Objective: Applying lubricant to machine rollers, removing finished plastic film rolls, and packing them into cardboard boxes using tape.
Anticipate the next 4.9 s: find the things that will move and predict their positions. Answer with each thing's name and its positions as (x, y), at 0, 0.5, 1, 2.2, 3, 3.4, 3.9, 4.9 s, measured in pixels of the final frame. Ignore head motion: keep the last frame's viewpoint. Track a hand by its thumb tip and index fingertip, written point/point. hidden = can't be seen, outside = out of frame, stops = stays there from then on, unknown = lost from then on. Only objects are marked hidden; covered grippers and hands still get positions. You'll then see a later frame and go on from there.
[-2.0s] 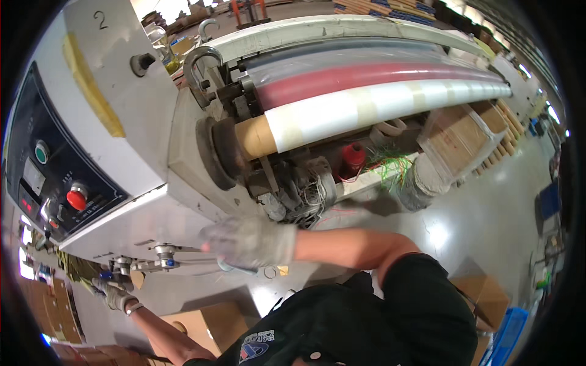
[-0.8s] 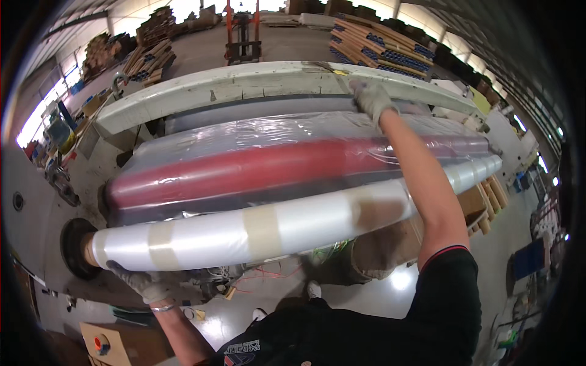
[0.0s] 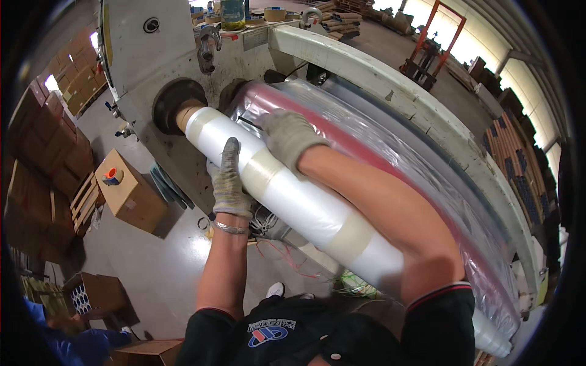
finished white plastic film roll: (334, 227) (362, 249) (437, 315) (449, 321) (389, 307) (484, 324) (498, 350) hidden
small yellow-handled knife: (255, 125) hidden hidden (487, 168) (491, 178) hidden hidden hidden
left hand: (231, 143)/(225, 140) (231, 138)/(208, 141) (377, 240)/(360, 226) (429, 308)/(449, 302) (222, 135)/(224, 120) (426, 316)/(444, 299) (467, 320)/(459, 294) (505, 349)/(506, 338)
right hand: (270, 135)/(264, 127) (311, 174)/(307, 171) (489, 324)/(488, 319) (485, 177)/(481, 173) (453, 307)/(443, 285) (453, 290)/(448, 284) (508, 338)/(506, 336) unknown

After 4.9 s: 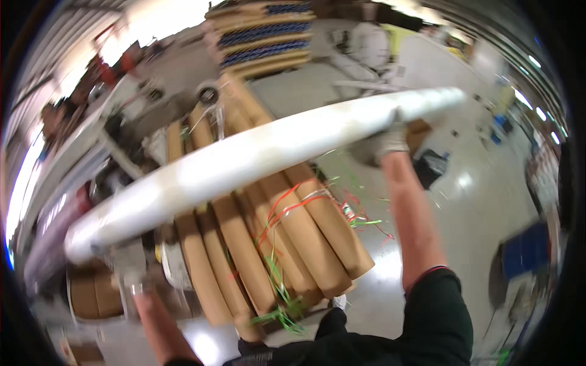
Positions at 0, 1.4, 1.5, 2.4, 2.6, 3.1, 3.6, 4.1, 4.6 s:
long cardboard core tube: hidden hidden hidden hidden hidden (190, 298) (192, 261) (194, 230) (296, 192)
right hand: (403, 111)/(381, 106) outside outside unknown

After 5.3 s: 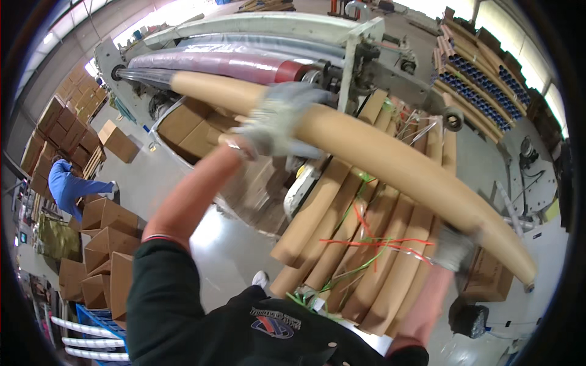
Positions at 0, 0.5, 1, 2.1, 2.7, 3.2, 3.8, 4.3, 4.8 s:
long cardboard core tube: (366, 151) (171, 75) (174, 79) (152, 73) (155, 73) (150, 73) stops
short cardboard core tube: hidden hidden hidden (365, 158) (257, 109) (279, 103) stops
left hand: (316, 149)/(333, 100) (190, 86)/(194, 64) (173, 84)/(174, 65) (186, 98)/(199, 69) (191, 94)/(201, 67) (142, 144)/(147, 130) (125, 138)/(128, 135) (108, 93)/(106, 92) (107, 81)/(111, 83)
right hand: (454, 215)/(449, 195) (234, 147)/(241, 147) (255, 167)/(263, 161) (284, 117)/(289, 113) (164, 120)/(171, 112) (179, 89)/(189, 65) (138, 69)/(147, 62) (153, 56)/(163, 50) (162, 52)/(170, 52)

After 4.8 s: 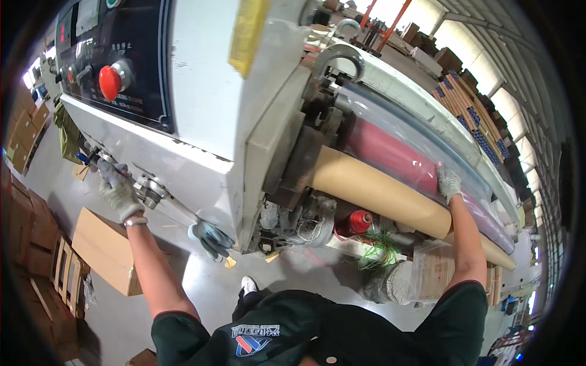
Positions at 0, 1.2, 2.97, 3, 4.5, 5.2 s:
left hand: (107, 159)/(124, 163) (75, 98)/(66, 86) (187, 114)/(127, 84) (198, 132)/(146, 98) (229, 158)/(197, 140) (229, 160)/(196, 138)
right hand: (438, 164)/(441, 167) (433, 159)/(436, 161) (488, 235)/(488, 225) (484, 241)/(483, 231) (332, 321)/(332, 324) (332, 319)/(332, 322)

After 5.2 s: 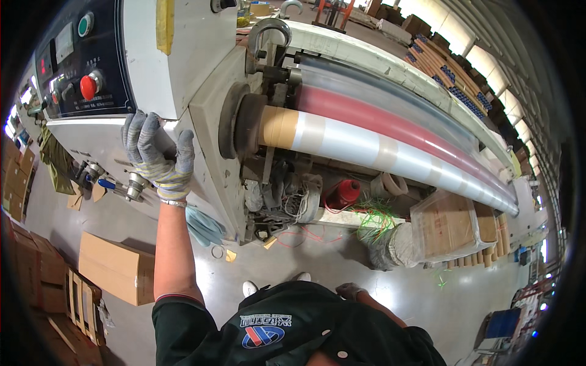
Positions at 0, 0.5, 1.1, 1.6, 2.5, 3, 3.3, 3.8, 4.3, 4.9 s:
left hand: (185, 129)/(154, 113) (193, 129)/(161, 114) (194, 134)/(162, 118) (194, 137)/(162, 118) (176, 133)/(144, 119) (165, 137)/(137, 126) (176, 128)/(145, 117) (187, 133)/(151, 118) stops
right hand: (335, 289)/(337, 293) (333, 292)/(336, 294) (333, 288)/(332, 290) (324, 285)/(325, 288) (332, 278)/(332, 281) (343, 277)/(343, 280) (334, 287)/(335, 288) (324, 286)/(324, 284) (325, 279)/(324, 282) (330, 290)/(329, 288)

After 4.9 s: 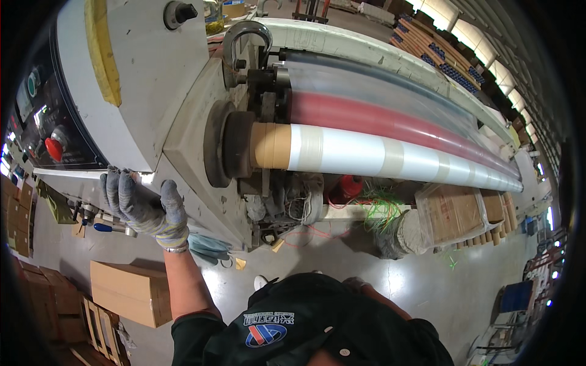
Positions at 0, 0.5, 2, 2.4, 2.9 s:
left hand: (165, 177)/(125, 172) (171, 180)/(127, 171) (179, 181)/(133, 172) (168, 182)/(126, 175) (167, 181)/(124, 175)

